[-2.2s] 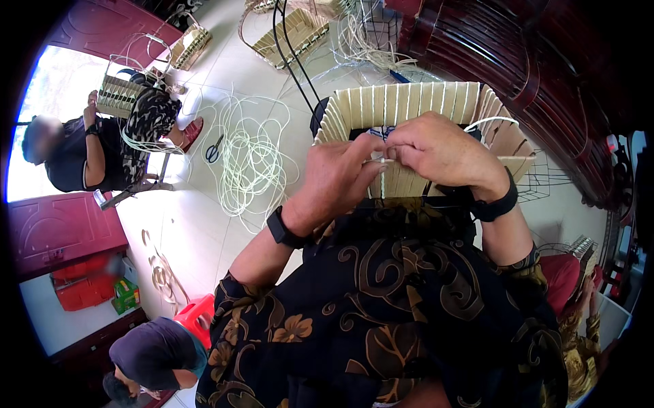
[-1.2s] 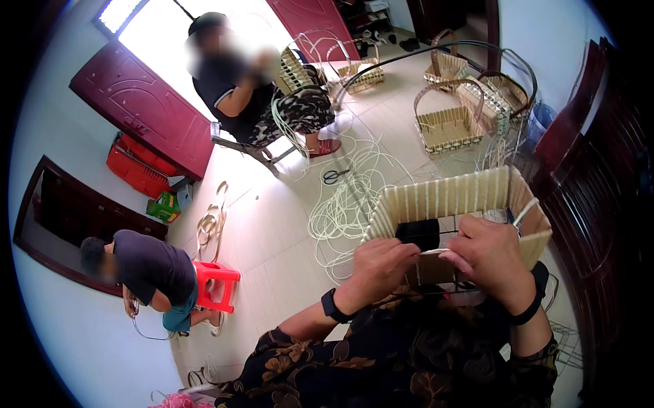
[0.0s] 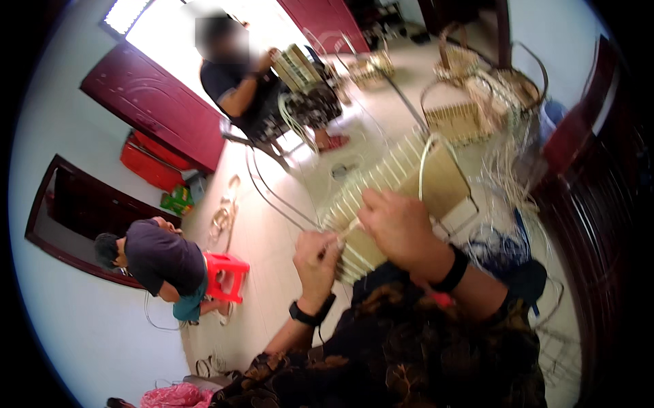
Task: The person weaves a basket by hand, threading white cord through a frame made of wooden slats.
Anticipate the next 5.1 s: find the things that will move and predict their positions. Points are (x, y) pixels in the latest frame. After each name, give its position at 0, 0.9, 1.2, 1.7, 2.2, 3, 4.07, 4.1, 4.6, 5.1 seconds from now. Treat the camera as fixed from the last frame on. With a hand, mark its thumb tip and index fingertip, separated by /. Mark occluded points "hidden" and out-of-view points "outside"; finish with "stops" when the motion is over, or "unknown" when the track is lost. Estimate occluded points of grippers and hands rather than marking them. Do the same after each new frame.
wire-framed basket with tan slats: (404, 199) (508, 227) (511, 258) (498, 284) (497, 284) (500, 277) (499, 288) (499, 289) (503, 285) (506, 282)
white weaving cord: (349, 228) (553, 307) (484, 235) (483, 263) (483, 264) (485, 252) (463, 313) (463, 314) (463, 321) (460, 322)
left hand: (339, 242)/(334, 238) (473, 201)/(471, 196) (489, 220)/(488, 220) (488, 248)/(484, 247) (487, 248)/(483, 245) (495, 240)/(494, 244) (486, 257)/(477, 261) (485, 257)/(475, 260) (482, 272)/(502, 267) (467, 313)/(477, 308)
right hand: (370, 221)/(373, 223) (497, 287)/(507, 280) (494, 302)/(511, 297) (476, 314)/(494, 312) (478, 315)/(494, 309) (454, 345)/(467, 319) (461, 312)/(447, 313) (460, 315)/(446, 315) (457, 332)/(450, 326) (456, 331)/(448, 322)

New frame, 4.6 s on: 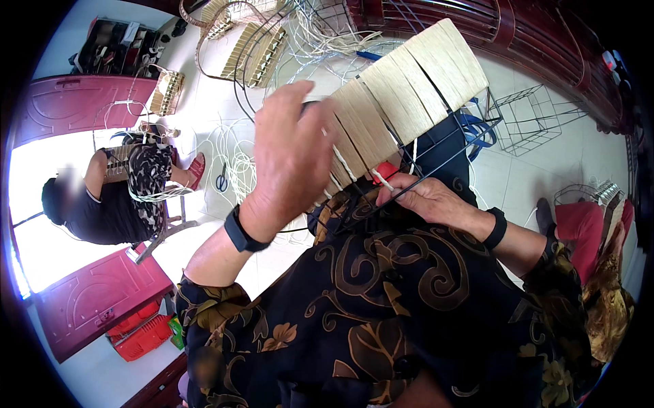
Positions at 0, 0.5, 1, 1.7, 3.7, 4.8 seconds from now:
wire-framed basket with tan slats: (378, 112) (367, 109) (366, 115) (368, 122) (383, 128) (392, 131)
white weaving cord: (384, 182) (379, 188) (383, 185) (379, 170) (412, 85) (485, 219)
left hand: (325, 133)/(332, 107) (362, 180)/(362, 167) (353, 179)/(360, 167) (353, 170)/(354, 162) (339, 111)/(325, 117) (340, 110)/(330, 120)
right hand: (391, 197)/(379, 199) (383, 201)/(368, 201) (426, 217)/(406, 200) (391, 187)/(392, 175) (425, 184)/(442, 176) unknown

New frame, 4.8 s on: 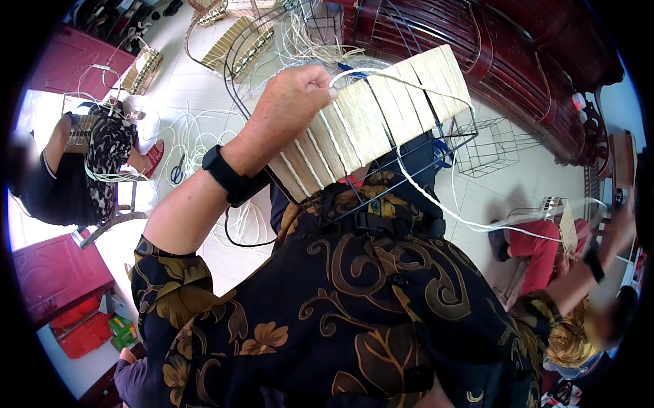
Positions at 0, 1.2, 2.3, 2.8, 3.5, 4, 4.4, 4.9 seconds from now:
wire-framed basket with tan slats: (373, 120) (366, 110) (352, 128) (348, 135) (347, 129) (350, 135) (354, 132) (363, 129)
white weaving cord: (450, 212) (428, 190) (328, 101) (330, 100) (334, 96) (334, 105) (349, 79) (400, 81)
left hand: (330, 93)/(318, 101) (322, 88)/(319, 94) (316, 100)/(309, 105) (321, 98)/(313, 106) (327, 92)/(325, 98) stops
right hand: (622, 183)/(623, 172) (463, 179)/(475, 163) (342, 104)/(330, 95) (338, 113)/(335, 100) (343, 102)/(340, 93) (344, 109)/(336, 91) (387, 95)/(376, 72) (385, 168)/(386, 145)

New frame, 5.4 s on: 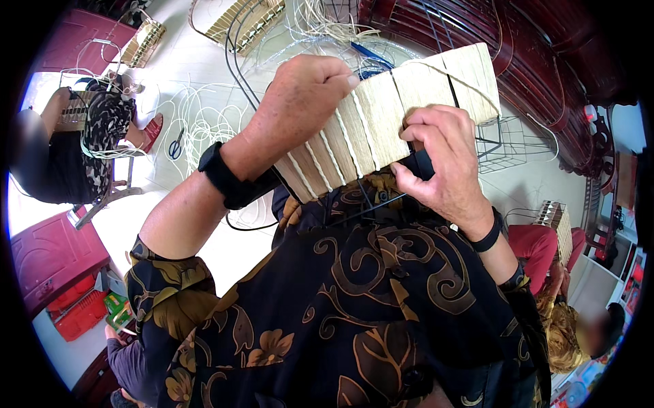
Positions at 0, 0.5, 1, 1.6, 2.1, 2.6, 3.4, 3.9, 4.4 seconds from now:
white weaving cord: (437, 69) (441, 69) (442, 71) (443, 72) (441, 72) (442, 73) (455, 74) (462, 84) (446, 80)
left hand: (351, 80)/(345, 92) (354, 90)/(346, 94) (360, 92)/(345, 98) (356, 92)/(344, 100) (356, 91)/(345, 100) (355, 94)/(346, 103) (360, 84)/(358, 100) (356, 90)/(359, 102) (354, 93)/(353, 105)
right hand: (406, 165)/(412, 139) (404, 163)/(409, 139) (406, 163)/(411, 140) (409, 161)/(418, 144) (422, 157)/(433, 141) (409, 163)/(419, 143) (423, 193)/(413, 192) (424, 135)/(405, 125) (414, 78)/(379, 67)

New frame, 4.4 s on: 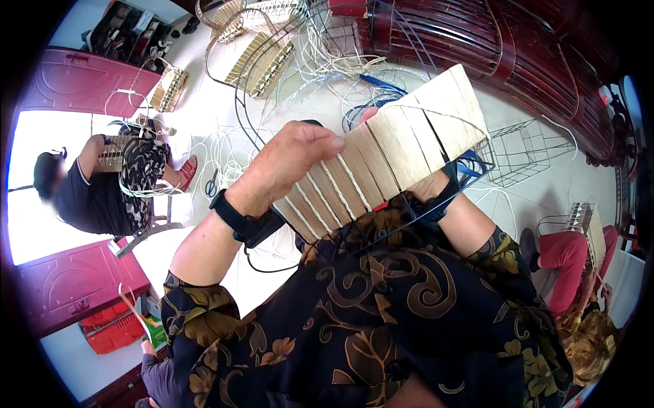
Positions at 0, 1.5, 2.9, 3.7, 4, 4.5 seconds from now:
wire-framed basket with tan slats: (380, 155) (395, 144) (393, 145) (386, 151) (385, 148) (390, 140)
white weaving cord: (429, 110) (430, 191) (390, 203) (398, 201) (397, 200) (528, 213)
left hand: (341, 142)/(344, 151) (348, 168)/(365, 148) (363, 205)/(380, 184) (367, 181)/(357, 115) (383, 195)/(368, 116) (382, 164)/(362, 100)
right hand: (399, 114)/(366, 109) (421, 222)/(397, 219) (398, 215)/(401, 210) (406, 207)/(416, 212) (407, 204)/(413, 216) (559, 276)/(543, 264)

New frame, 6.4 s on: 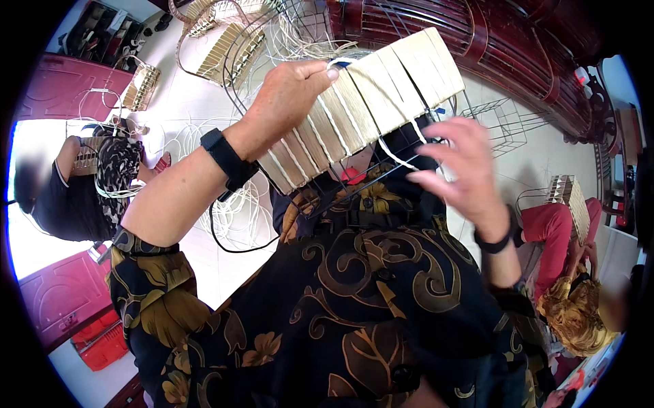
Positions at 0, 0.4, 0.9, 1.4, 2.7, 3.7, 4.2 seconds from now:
wire-framed basket with tan slats: (358, 104) (352, 110) (359, 107) (355, 116) (363, 122) (344, 121) (346, 121)
white weaving cord: (393, 156) (464, 136) (479, 158) (369, 80) (399, 43) (327, 64) (332, 62)
left hand: (330, 74)/(327, 94) (323, 76)/(320, 98) (334, 75)/(328, 92) (333, 80)/(331, 97) (336, 88)/(329, 110) (311, 85)/(312, 96) (317, 79)/(319, 93)
right hand: (493, 151)/(485, 126) (562, 145)/(557, 127) (617, 214)/(618, 222) (389, 110)/(396, 75) (461, 22)/(460, 18) (327, 82)/(346, 77) (333, 80)/(348, 78)

